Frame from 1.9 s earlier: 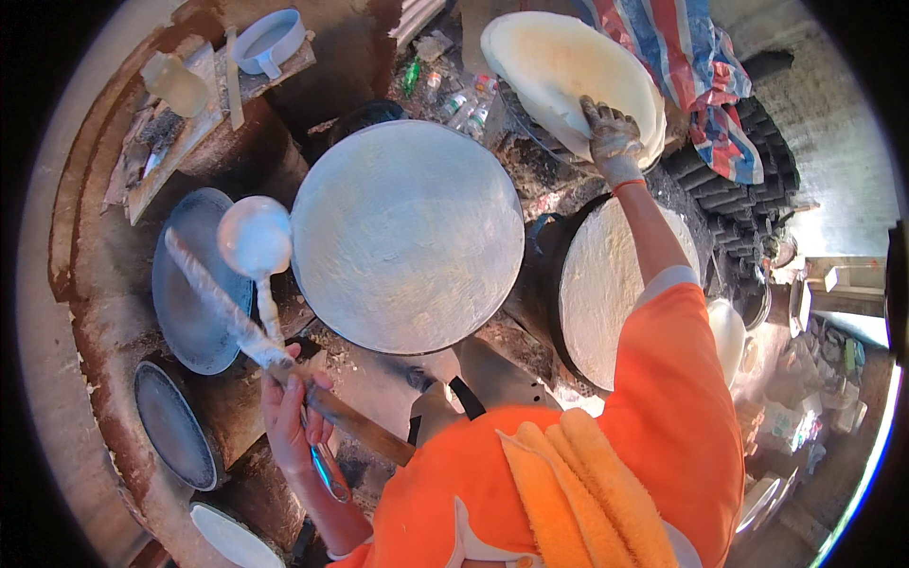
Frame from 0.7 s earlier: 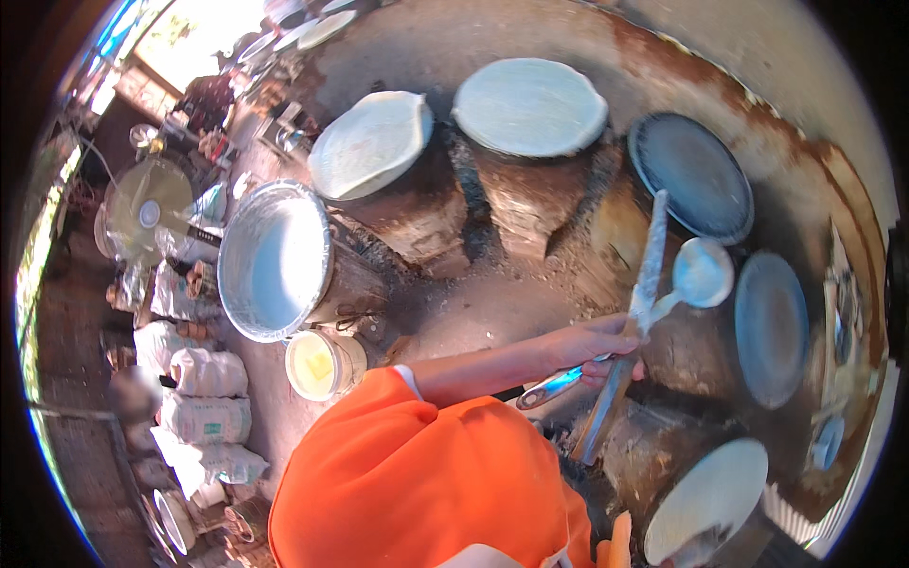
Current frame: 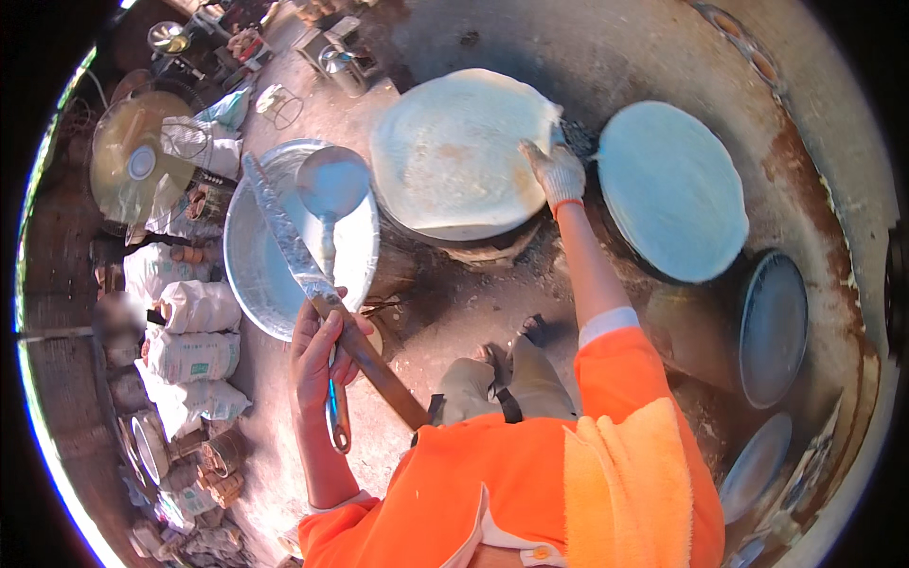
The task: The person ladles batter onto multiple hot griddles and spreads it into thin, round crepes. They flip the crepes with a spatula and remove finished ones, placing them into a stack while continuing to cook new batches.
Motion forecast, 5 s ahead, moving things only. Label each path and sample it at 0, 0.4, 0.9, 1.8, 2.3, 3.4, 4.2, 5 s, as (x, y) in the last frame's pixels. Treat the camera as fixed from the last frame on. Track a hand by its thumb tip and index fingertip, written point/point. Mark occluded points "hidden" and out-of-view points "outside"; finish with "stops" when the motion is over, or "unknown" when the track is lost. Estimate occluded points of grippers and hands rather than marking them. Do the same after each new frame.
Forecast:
metal ladle: (328, 263) (337, 251) (395, 181) (524, 111) (508, 161) (634, 182) (650, 527) (635, 232)
long wooden-handled spatula: (321, 294) (333, 280) (380, 222) (503, 138) (485, 183) (612, 188) (653, 521) (656, 274)
thin round crepe: (463, 153) (341, 114) (688, 149) (686, 142) (684, 165) (772, 424) outside hidden
left hand: (329, 313)/(339, 287) (331, 291)/(344, 271) (373, 236)/(394, 217) (499, 150)/(517, 141) (482, 194)/(500, 187) (601, 206)/(614, 205) (630, 523)/(628, 521) (630, 252)/(630, 251)
right hand: (521, 144)/(545, 157) (545, 155)/(554, 153) (720, 227)/(731, 228) (725, 239)/(731, 244) (696, 224)/(716, 242) (755, 528)/(763, 519) outside (621, 328)/(632, 309)

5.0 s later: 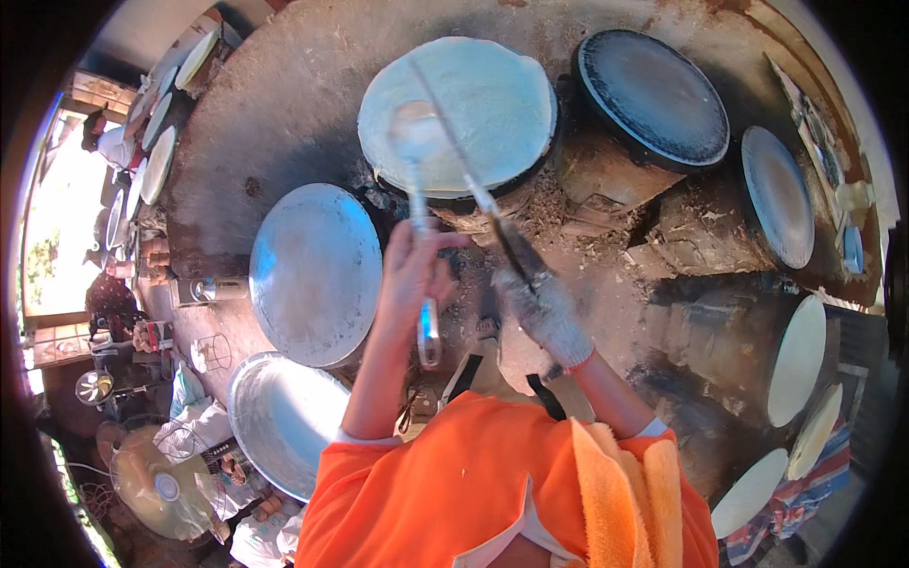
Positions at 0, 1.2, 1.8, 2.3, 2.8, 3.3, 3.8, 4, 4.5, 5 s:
metal ladle: (419, 213) (306, 461) (335, 419) (194, 524) (263, 488) (300, 510) (384, 350) (703, 168) (794, 215) (790, 213)
long wooden-handled spatula: (486, 206) (325, 374) (351, 397) (170, 451) (234, 426) (309, 438) (540, 318) (696, 254) (781, 263) (784, 282)
left hand: (431, 231)/(436, 226) (311, 472)/(312, 456) (348, 417)/(348, 422) (189, 526)/(195, 520) (265, 489)/(267, 486) (313, 508)/(317, 506) (384, 395)/(407, 392) (685, 198)/(692, 215) (791, 220)/(785, 219) (771, 206)/(787, 207)
right hand: (505, 277)/(505, 249) (359, 389)/(363, 393) (370, 399)/(369, 388) (192, 440)/(176, 439) (262, 421)/(249, 413) (362, 430)/(337, 421) (574, 357)/(569, 338) (688, 313)/(690, 292) (758, 284)/(765, 280) (760, 300)/(768, 300)

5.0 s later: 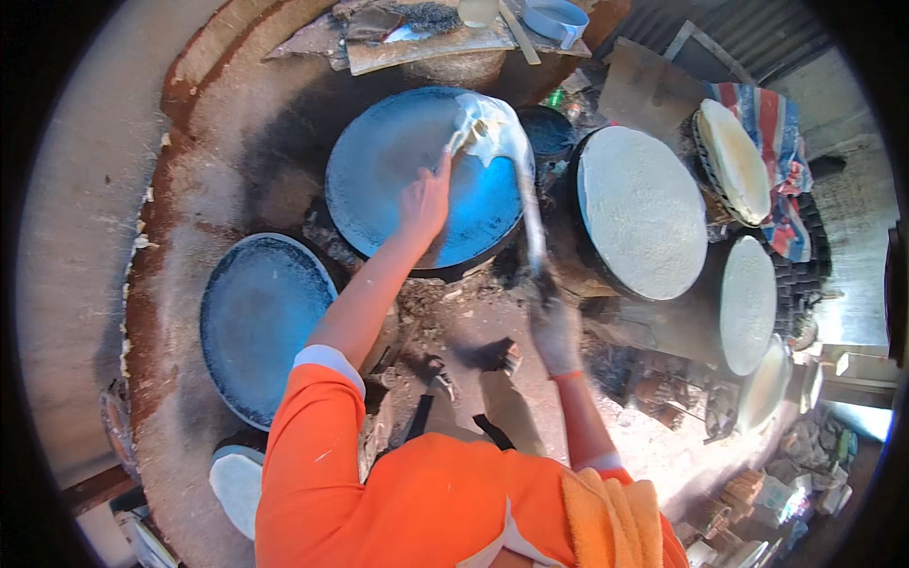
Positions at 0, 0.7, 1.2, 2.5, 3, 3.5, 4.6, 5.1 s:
metal ladle: (452, 149) (314, 184) (357, 170) (346, 174) (359, 298) (350, 296) (330, 435) (352, 387)
long wooden-handled spatula: (534, 227) (450, 158) (490, 167) (474, 188) (459, 190) (456, 259) (431, 277) (505, 212)
left hand: (432, 186)/(442, 152) (327, 235)/(313, 200) (369, 210)/(358, 183) (362, 219)/(346, 195) (388, 346)/(366, 319) (377, 363)/(362, 333) (368, 475)/(373, 466) (388, 430)/(394, 422)
right hand: (535, 296)/(544, 269) (462, 209)/(465, 173) (500, 213)/(501, 183) (475, 215)/(470, 204) (471, 222)/(456, 214) (493, 287)/(485, 283) (440, 296)/(444, 314) (514, 265)/(515, 276)

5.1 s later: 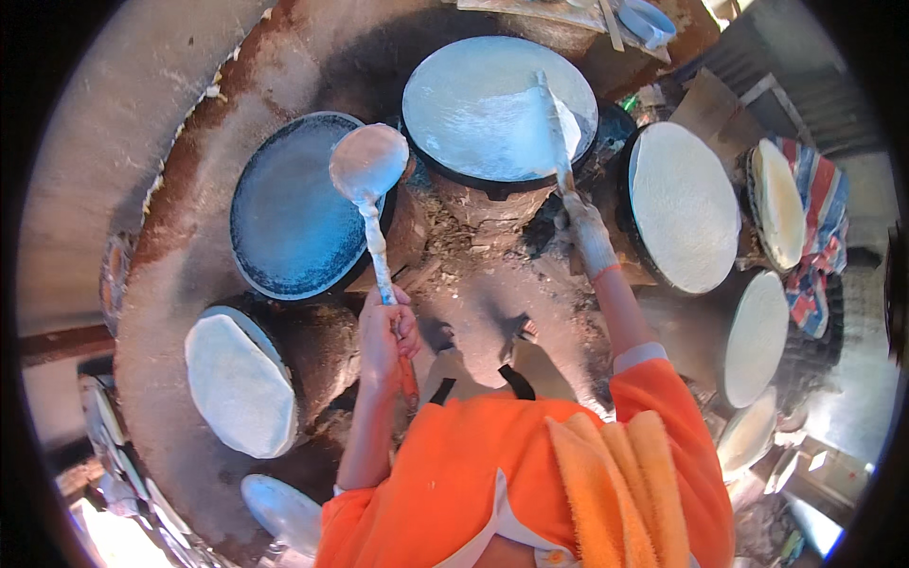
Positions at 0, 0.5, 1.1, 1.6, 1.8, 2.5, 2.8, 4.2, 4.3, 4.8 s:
metal ladle: (378, 248) (445, 204) (452, 170) (501, 82) (480, 91) (427, 177) (269, 198) (197, 309) (201, 329) (206, 330)
long wooden-handled spatula: (561, 159) (530, 201) (563, 170) (569, 160) (555, 195) (538, 184) (424, 185) (325, 184) (313, 193) (313, 191)
left hand: (396, 304)/(405, 298) (451, 248)/(459, 245) (450, 210)/(463, 210) (491, 91)/(498, 104) (482, 98)/(478, 109) (403, 191)/(418, 192) (272, 214)/(293, 212) (217, 328)/(210, 307) (217, 347)/(210, 322) (220, 348)/(216, 328)
right hand: (557, 209)/(555, 221) (563, 232)/(562, 245) (573, 218)/(572, 214) (578, 211)/(576, 195) (575, 254)/(573, 244) (537, 236)/(534, 245) (449, 243)/(448, 233) (350, 228)/(359, 209) (342, 226)/(351, 212) (348, 218)/(368, 208)

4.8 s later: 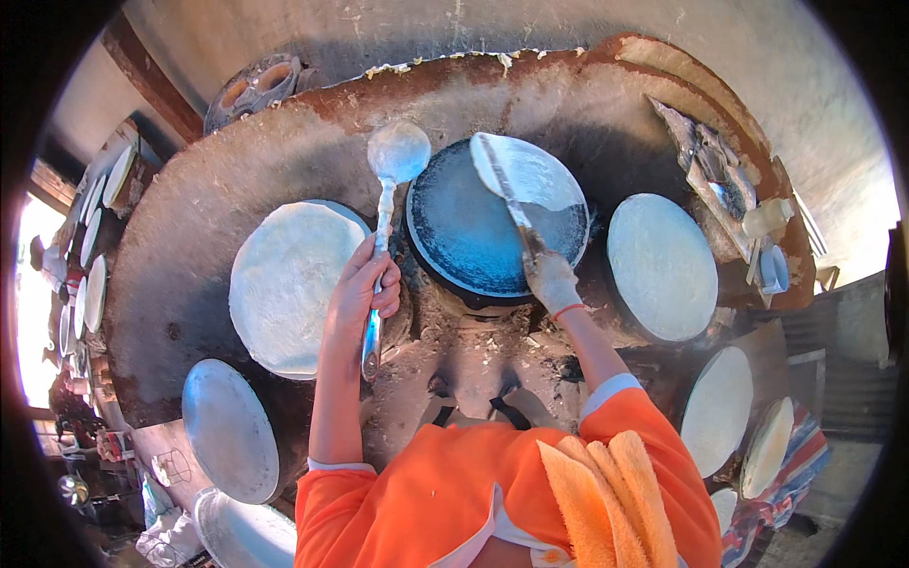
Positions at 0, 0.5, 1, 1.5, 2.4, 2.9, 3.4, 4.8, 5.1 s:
metal ladle: (384, 227) (396, 226) (389, 208) (411, 234) (416, 293) (287, 396) (313, 387) (414, 336) (452, 325)
long wooden-handled spatula: (516, 210) (500, 202) (489, 223) (504, 236) (497, 321) (423, 288) (487, 325) (521, 311) (539, 293)
left hand: (385, 255)/(392, 234) (400, 253)/(402, 243) (394, 221)/(401, 217) (409, 270)/(405, 243) (402, 333)/(398, 301) (307, 439)/(311, 420) (319, 442)/(328, 434) (413, 384)/(421, 377) (447, 362)/(457, 368)
right hand: (527, 255)/(537, 259) (525, 250)/(525, 229) (523, 263)/(525, 247) (537, 285)/(533, 266) (509, 392)/(503, 378) (412, 311)/(406, 317) (474, 358)/(465, 365) (543, 355)/(538, 361) (565, 337)/(558, 347)

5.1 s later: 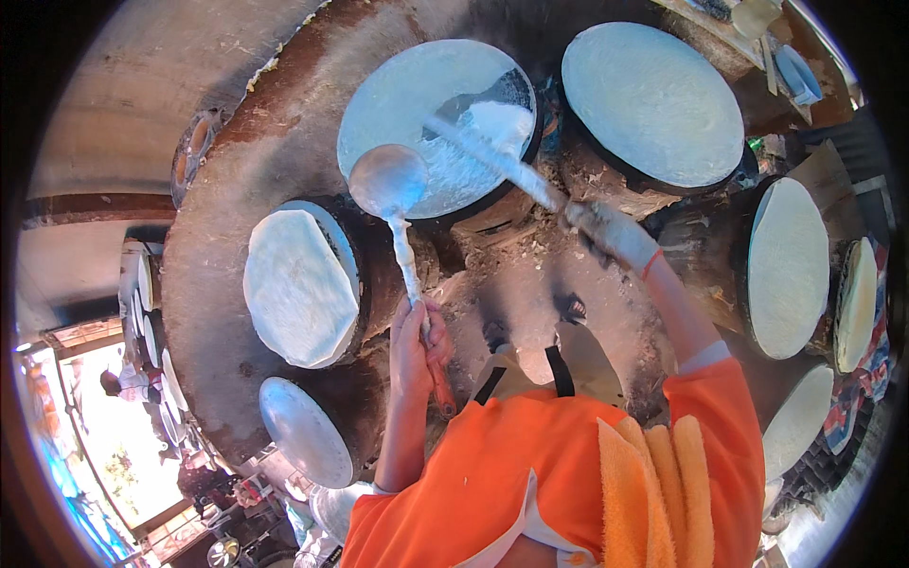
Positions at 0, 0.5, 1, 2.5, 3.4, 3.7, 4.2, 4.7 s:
metal ladle: (406, 263) (403, 249) (353, 259) (390, 222) (330, 424) (335, 498) (281, 500) (278, 477)
long wooden-handled spatula: (528, 180) (527, 120) (522, 167) (459, 203) (398, 252) (333, 414) (295, 514) (297, 508)
thin round crepe: (300, 285) (300, 285) (300, 285) (300, 285) (300, 285) (300, 285) (303, 281) (272, 244)
left hand: (417, 303)/(431, 305) (405, 304)/(413, 295) (370, 310)/(374, 291) (402, 229)/(402, 234) (346, 444)/(346, 429) (353, 505)/(349, 498) (303, 514)/(297, 499) (305, 514)/(305, 495)
right hand: (578, 218)/(577, 232) (547, 151)/(549, 147) (552, 220)/(553, 208) (483, 250)/(480, 232) (439, 283)/(433, 267) (376, 431)/(370, 410) (350, 329)/(335, 315) (288, 262)/(296, 250)

